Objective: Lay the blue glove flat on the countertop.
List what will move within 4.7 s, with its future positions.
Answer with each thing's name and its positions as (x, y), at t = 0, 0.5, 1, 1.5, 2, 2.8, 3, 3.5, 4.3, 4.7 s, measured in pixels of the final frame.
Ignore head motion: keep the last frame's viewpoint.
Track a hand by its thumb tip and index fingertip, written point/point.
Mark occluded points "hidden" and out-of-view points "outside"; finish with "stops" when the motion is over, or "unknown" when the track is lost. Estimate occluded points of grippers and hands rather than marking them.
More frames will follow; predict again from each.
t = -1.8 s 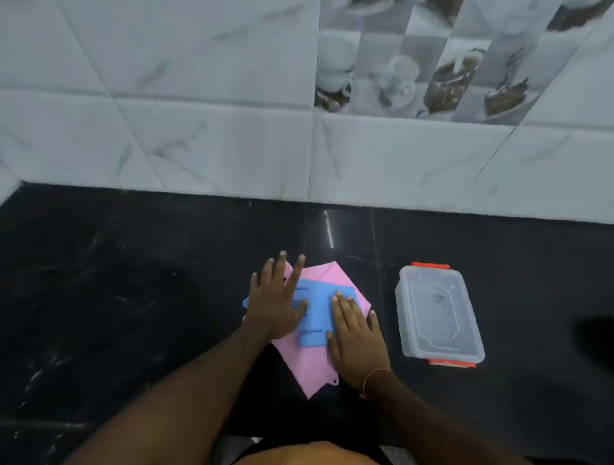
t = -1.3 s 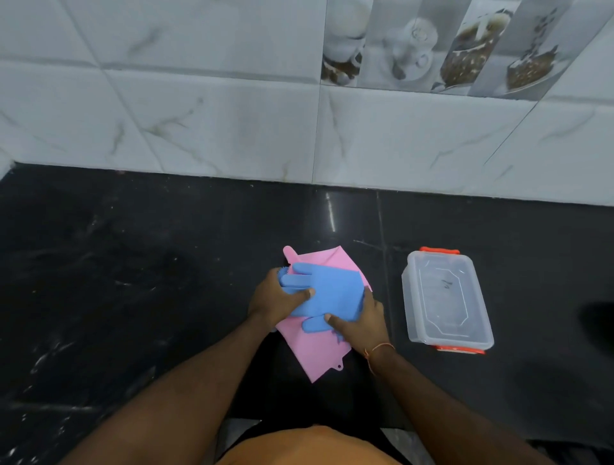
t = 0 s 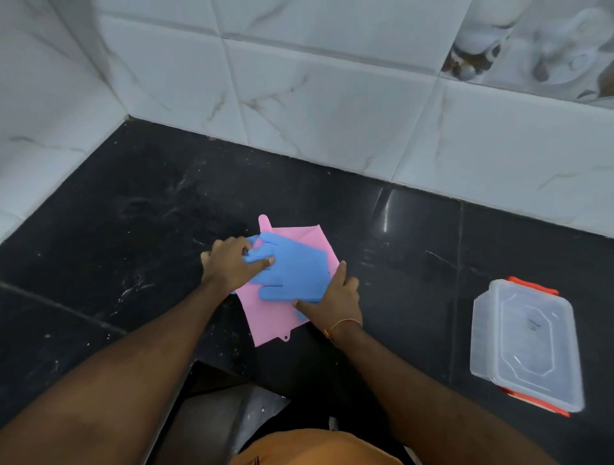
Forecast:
blue silicone glove: (293, 269) (339, 303) (406, 337) (418, 337) (381, 328) (377, 330) (365, 328) stops
blue silicone glove: (229, 264) (229, 264) (229, 264) (229, 264) (229, 264) (229, 264) (229, 264) (234, 253) (226, 190) (285, 231)
pink silicone gloves: (273, 309) (274, 272) (274, 272) (274, 272) (274, 272) (274, 272) (274, 272) (272, 277) (272, 277) (288, 278)
left hand: (270, 259)/(249, 256) (356, 236)/(357, 251) (369, 330)/(377, 305) (390, 307)/(376, 292) (346, 296)/(345, 303) (346, 300)/(346, 299) (318, 273)/(320, 273) (234, 260)/(215, 254) (209, 164)/(207, 157) (292, 176)/(304, 180)
right hand: (294, 299)/(342, 260) (337, 288)/(345, 273) (404, 320)/(401, 309) (408, 319)/(423, 292) (375, 305)/(381, 289) (384, 320)/(406, 303) (367, 306)/(382, 283) (277, 299)/(275, 275) (281, 291)/(278, 286) (288, 253)/(313, 209)

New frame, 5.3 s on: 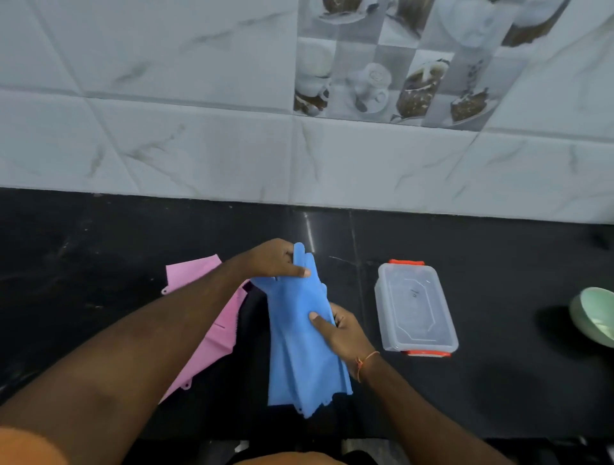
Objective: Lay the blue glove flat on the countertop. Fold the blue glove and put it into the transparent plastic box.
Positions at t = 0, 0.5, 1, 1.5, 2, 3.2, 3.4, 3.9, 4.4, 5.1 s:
blue silicone glove: (277, 379) (277, 379) (277, 379) (302, 337) (307, 332) (315, 319) stops
blue silicone glove: (305, 331) (348, 318) (350, 307) (349, 318) (358, 325) (367, 323) stops
left hand: (309, 274)/(293, 273) (339, 268)/(333, 247) (302, 315)/(298, 284) (315, 302)/(308, 276) (317, 302)/(309, 274) (316, 303)/(306, 274) (318, 308)/(303, 276) (319, 322)/(310, 290) (320, 322)/(310, 291) (337, 317)/(336, 299)
right hand: (311, 314)/(307, 316) (365, 340)/(363, 326) (350, 340)/(350, 316) (328, 289)/(330, 267) (338, 300)/(342, 278) (338, 301)/(343, 279) (341, 316)/(345, 291) (339, 333)/(342, 307) (342, 333)/(345, 305) (344, 350)/(342, 329)

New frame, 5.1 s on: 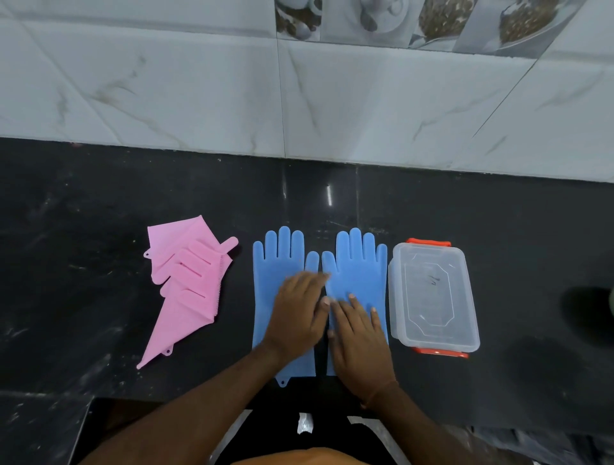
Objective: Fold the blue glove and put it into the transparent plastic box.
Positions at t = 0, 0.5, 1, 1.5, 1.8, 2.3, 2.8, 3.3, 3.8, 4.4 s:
blue silicone glove: (357, 292) (357, 292) (365, 322) (348, 309) (295, 303) (276, 308) (273, 308) (272, 307) (279, 311) (312, 310)
left hand: (324, 295)/(326, 273) (371, 277)/(372, 272) (391, 263)/(375, 254) (336, 257)/(328, 263) (265, 259)/(261, 267) (248, 265)/(243, 270) (245, 261)/(240, 267) (244, 257)/(242, 261) (257, 267)/(253, 273) (286, 265)/(280, 265)
right hand: (331, 329)/(331, 305) (383, 364)/(386, 355) (376, 366)/(385, 368) (345, 376)/(353, 381) (295, 366)/(295, 362) (271, 375)/(266, 368) (259, 374)/(255, 364) (263, 367)/(262, 366) (304, 304)/(310, 313) (333, 305)/(342, 308)

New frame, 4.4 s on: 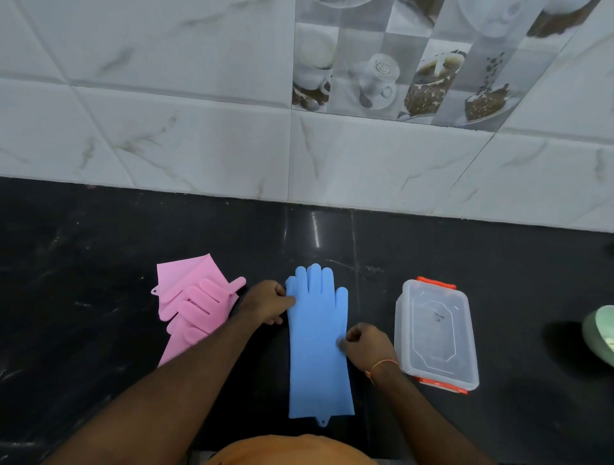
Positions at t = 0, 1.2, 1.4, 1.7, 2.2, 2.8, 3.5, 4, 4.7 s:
blue silicone glove: (319, 343) (317, 341) (317, 340) (318, 340) (317, 339) (319, 355) (319, 354) (319, 354) (317, 318)
left hand: (291, 300)/(285, 300) (287, 293)/(281, 295) (287, 294)/(280, 300) (289, 301)/(284, 302) (296, 362)/(288, 365) (286, 374)/(292, 368) (284, 382)/(290, 377) (283, 368)/(289, 371) (290, 330)/(291, 335)
right hand: (336, 339)/(345, 342) (314, 267)/(314, 266) (323, 268)/(326, 263) (344, 288)/(343, 290) (337, 342)/(341, 339) (351, 379)/(343, 370) (350, 391)/(343, 377) (348, 385)/(345, 378) (345, 327)/(345, 334)

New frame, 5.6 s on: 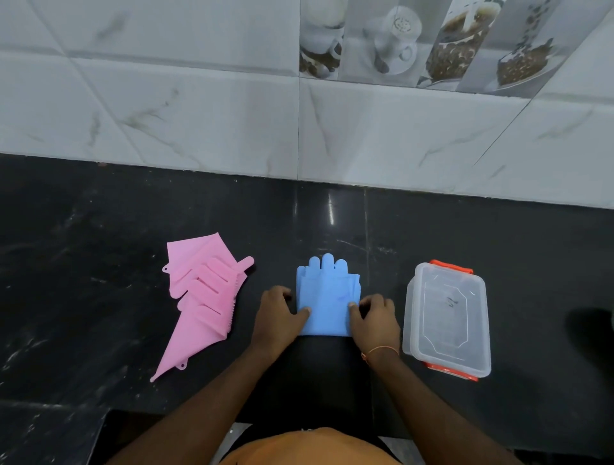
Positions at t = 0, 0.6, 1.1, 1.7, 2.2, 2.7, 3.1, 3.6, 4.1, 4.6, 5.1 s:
blue silicone glove: (327, 299) (311, 302) (260, 314) (264, 327) (250, 315) stops
transparent plastic box with orange latches: (447, 321) (447, 321) (447, 321) (447, 321) (447, 321) (406, 314) (365, 319) stops
transparent plastic lid: (452, 318) (452, 318) (452, 318) (452, 318) (450, 318) (407, 311) (365, 315) stops
left hand: (308, 309)/(292, 295) (298, 297)/(290, 302) (242, 314)/(235, 311) (282, 284)/(253, 297) (426, 306)/(407, 301) (398, 325)/(382, 329) (384, 345)/(376, 358) (319, 287)/(309, 298) (320, 292)/(317, 300) (307, 289)/(300, 311) (348, 347)/(335, 279)
right hand: (352, 301)/(360, 306) (326, 304)/(332, 308) (271, 321)/(279, 321) (323, 303)/(336, 292) (447, 298)/(473, 283) (414, 294)/(421, 266) (355, 293)/(340, 279) (426, 287)/(432, 283) (425, 303)/(420, 316) (445, 299)/(437, 307) (369, 364)/(355, 282)

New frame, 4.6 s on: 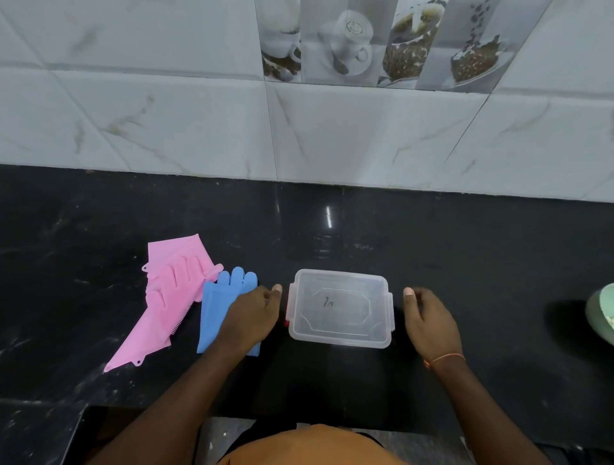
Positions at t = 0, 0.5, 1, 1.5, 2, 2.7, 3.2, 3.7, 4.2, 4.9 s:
blue silicone glove: (223, 307) (223, 307) (223, 307) (223, 307) (223, 307) (223, 307) (237, 317) (243, 316) (223, 267) (294, 271)
transparent plastic lid: (340, 307) (337, 306) (339, 304) (340, 248) (336, 245) stops
left hand: (278, 284)/(272, 306) (316, 339)/(306, 274) (318, 327)/(313, 297) (319, 328)/(308, 288) (311, 316)/(313, 296) (286, 331)/(282, 272) (213, 318)/(204, 303) (230, 308)/(224, 298) (212, 270)/(216, 259) (266, 270)/(262, 253)
right hand: (410, 290)/(406, 299) (334, 355)/(323, 276) (339, 343)/(326, 290) (347, 233)/(341, 229) (334, 219)/(329, 224) (298, 230)/(291, 225) (244, 306)/(262, 294) (244, 295)/(251, 284) (233, 267)/(263, 252) (311, 273)/(314, 262)

